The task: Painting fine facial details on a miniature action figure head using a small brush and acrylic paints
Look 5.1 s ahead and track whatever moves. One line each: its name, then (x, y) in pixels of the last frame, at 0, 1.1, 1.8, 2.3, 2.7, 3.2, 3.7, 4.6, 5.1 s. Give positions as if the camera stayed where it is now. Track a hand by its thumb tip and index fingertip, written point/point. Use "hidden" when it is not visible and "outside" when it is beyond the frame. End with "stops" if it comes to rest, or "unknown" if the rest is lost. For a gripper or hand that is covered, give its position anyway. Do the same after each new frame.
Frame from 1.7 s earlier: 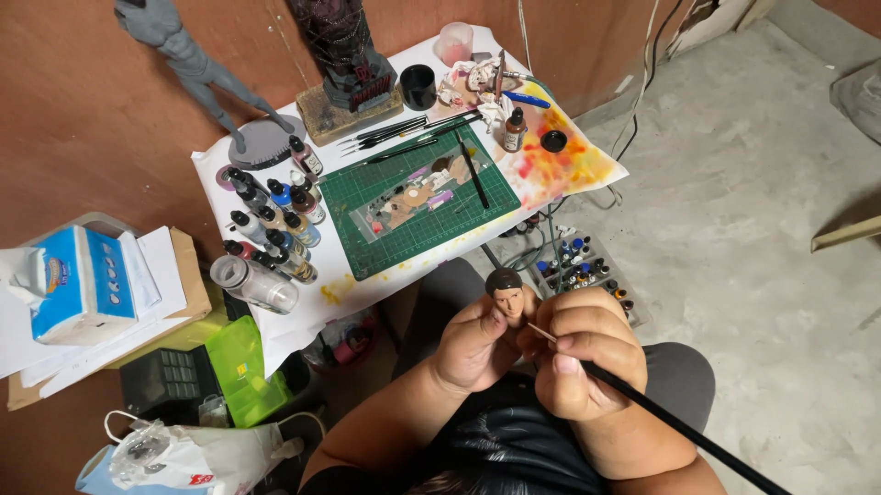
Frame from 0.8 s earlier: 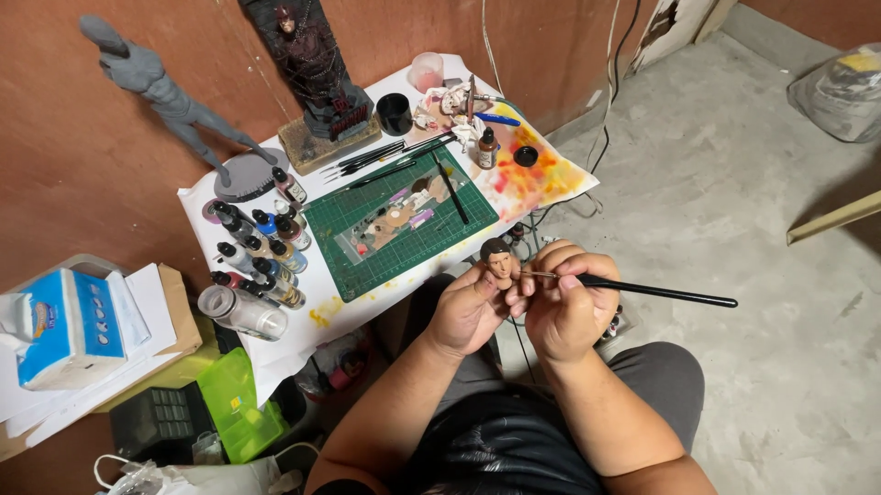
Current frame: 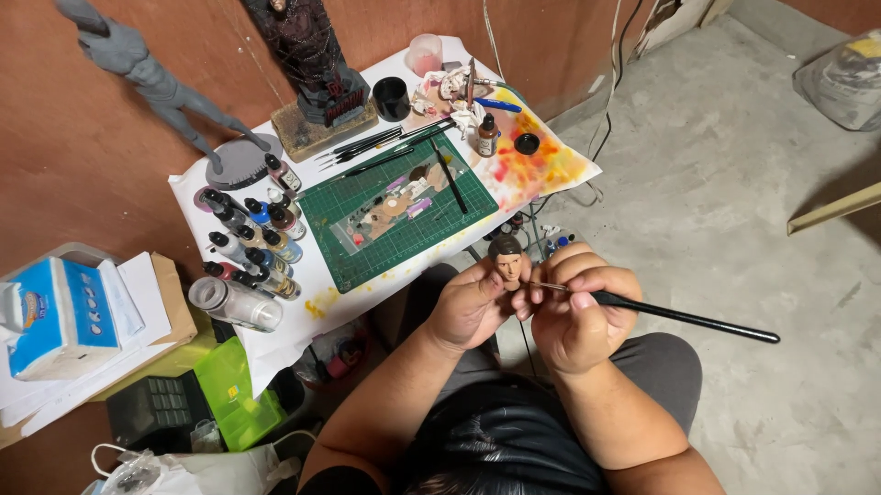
miniature figure head on a thin rod: (507, 261) (510, 263) (512, 264) (510, 263) (509, 260) (511, 259) (505, 267) (393, 235) (360, 242)
left hand: (501, 273)/(528, 275) (506, 276)/(531, 274) (507, 278)/(532, 279) (508, 275)/(531, 275) (508, 271)/(529, 275) (510, 274)/(528, 274) (503, 277)/(526, 277) (396, 248)/(413, 243) (364, 255)/(376, 248)
right hand: (575, 294)/(578, 290) (577, 292)/(580, 291) (582, 285)/(588, 282) (583, 282)/(589, 278) (585, 273)/(591, 270) (589, 267)/(594, 266) (594, 277)/(598, 273) (620, 312)/(620, 311) (622, 312)/(623, 311)

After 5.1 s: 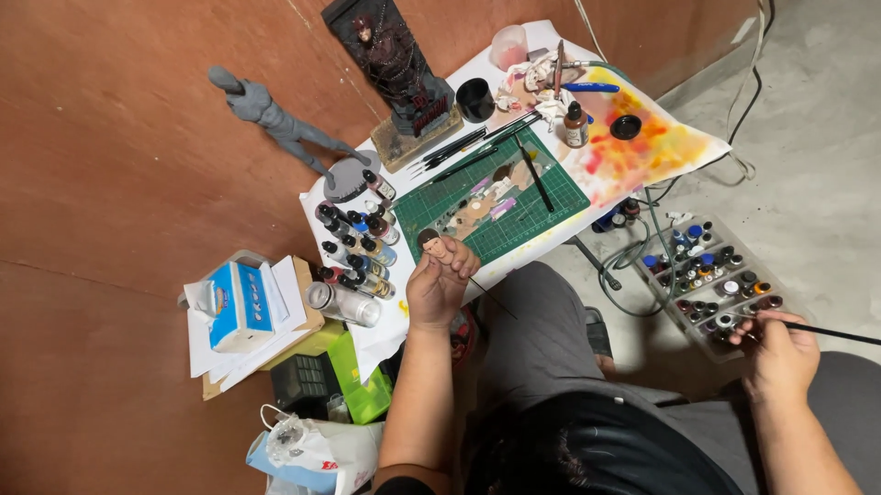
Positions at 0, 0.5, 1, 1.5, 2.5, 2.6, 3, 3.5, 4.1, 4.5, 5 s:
miniature figure head on a thin rod: (435, 246) (437, 247) (434, 247) (435, 247) (580, 324) (584, 322) (587, 318) stops
long black fine-tip paintbrush: (815, 330) (814, 329) (807, 327) (805, 326) (731, 459) (723, 462) (689, 456) (674, 450) (663, 446) stops
left hand: (437, 259)/(450, 251) (440, 258)/(454, 253) (439, 259)/(452, 251) (439, 260)/(452, 252) (564, 344)/(611, 341) (570, 343)/(598, 349) (575, 340)/(611, 337) (577, 334)/(615, 324) stops
right hand: (761, 319)/(762, 318) (756, 319)/(758, 319) (756, 319)/(756, 319) (754, 317)/(755, 319) (656, 408)/(662, 394) (645, 403)/(655, 391) (622, 385)/(628, 382) (608, 377)/(615, 372) (602, 376)/(611, 368) stops

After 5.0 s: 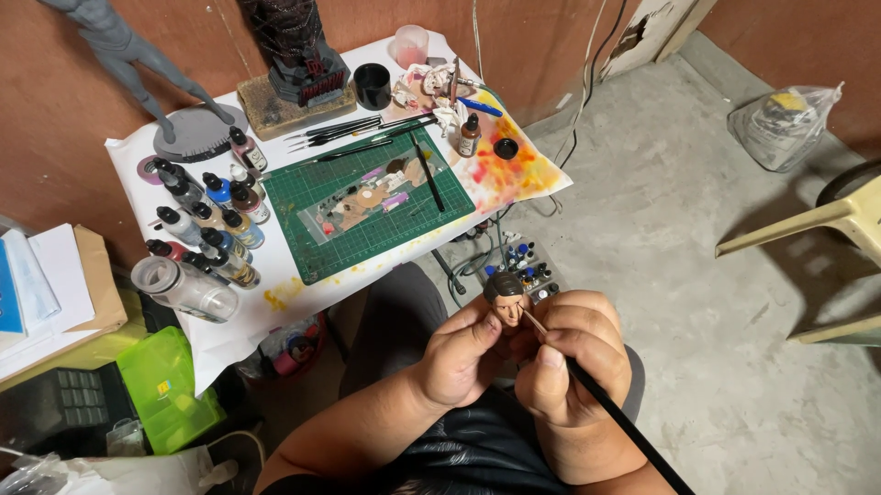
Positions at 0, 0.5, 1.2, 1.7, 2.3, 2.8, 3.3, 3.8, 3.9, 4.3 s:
left hand: (496, 318)/(525, 310) (497, 319)/(524, 310) (496, 320)/(521, 314) (495, 320)/(523, 312) (495, 320)/(520, 316) (493, 320)/(511, 326) (493, 320)/(519, 314) (495, 317)/(518, 319) (493, 315)/(516, 322) (493, 317)/(499, 332)
right hand: (555, 349)/(557, 342) (557, 348)/(559, 344) (555, 347)/(557, 344) (553, 345)/(554, 342) (555, 347)/(558, 343) (559, 348)/(560, 346) (556, 349)/(558, 344) (562, 354)/(566, 351) (563, 357)/(565, 355) (563, 366)/(567, 363)

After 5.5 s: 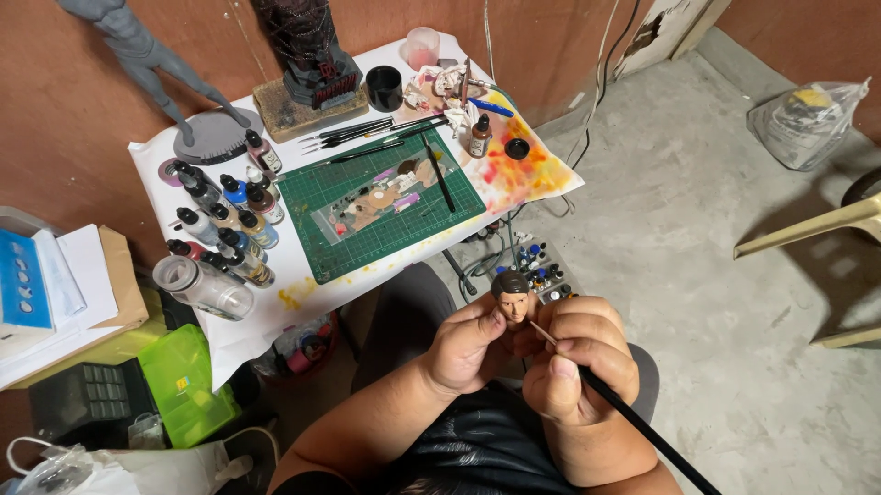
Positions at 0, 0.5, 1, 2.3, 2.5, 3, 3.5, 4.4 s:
miniature figure head on a thin rod: (512, 298) (516, 293) (518, 290) (467, 291) (453, 277) (440, 274) (436, 272) (541, 227)
long black fine-tip paintbrush: (625, 410) (638, 407) (632, 400) (675, 349) (677, 349) (682, 350) (664, 352) (543, 339)
left hand: (501, 315)/(513, 326) (504, 310)/(526, 316) (508, 309)/(526, 314) (464, 289)/(485, 301) (452, 287)/(470, 288) (440, 288)/(458, 282) (438, 285)/(453, 278) (534, 235)/(549, 230)
right hand: (565, 358)/(569, 355) (569, 346)/(573, 344) (565, 340)/(567, 337) (598, 309)/(586, 307) (604, 310)/(590, 309) (607, 308)/(595, 312) (598, 299)/(584, 302) (534, 304)/(532, 296)

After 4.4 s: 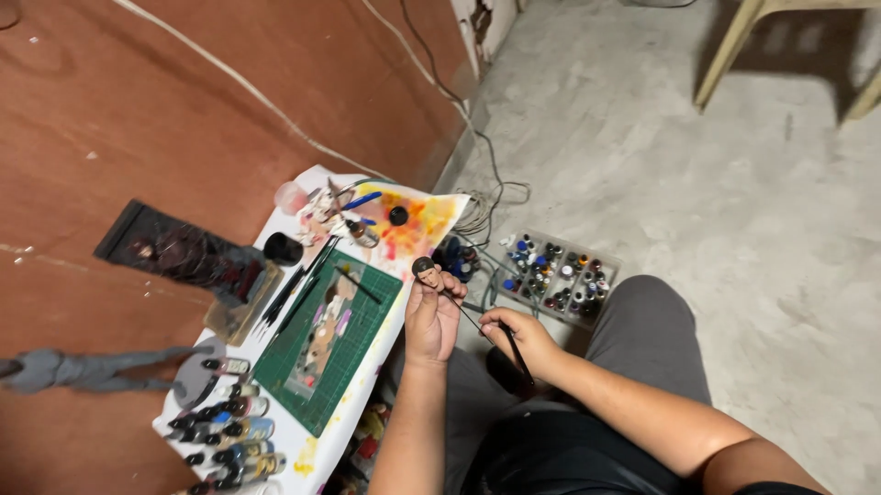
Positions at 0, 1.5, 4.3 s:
miniature figure head on a thin rod: (429, 275) (480, 250) (416, 300)
long black fine-tip paintbrush: (515, 349) (539, 332) hidden
left hand: (428, 285)/(438, 272) (475, 258)/(492, 249) (415, 312)/(429, 302)
right hand: (486, 327)/(481, 321) (512, 315)/(507, 318) (547, 379)/(596, 303)

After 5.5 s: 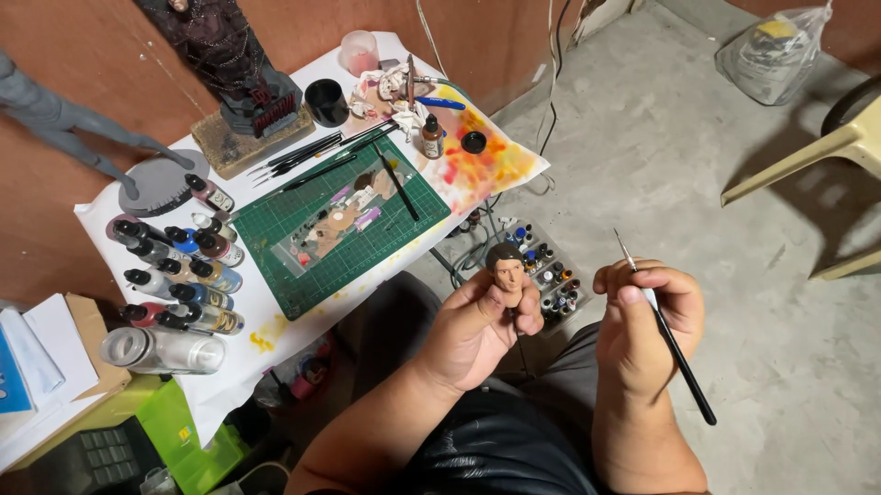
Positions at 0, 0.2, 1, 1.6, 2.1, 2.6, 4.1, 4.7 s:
miniature figure head on a thin rod: (507, 271) (501, 263) (498, 257) (488, 256) (482, 267) (474, 266) (399, 276) (406, 282)
long black fine-tip paintbrush: (663, 327) (664, 321) (664, 317) (635, 451) (494, 466) hidden (592, 315) (594, 315)
left hand: (503, 285)/(518, 285) (498, 280)/(518, 277) (495, 272)/(514, 269) (489, 279)/(496, 274) (479, 280)/(499, 275) (473, 277)/(493, 276) (401, 290)/(420, 277) (408, 298)/(430, 284)
right hand: (629, 290)/(643, 283) (646, 299)/(637, 284) (641, 294)/(637, 274) (614, 464)/(553, 444) outside outside (571, 293)/(568, 299) (572, 295)/(569, 300)

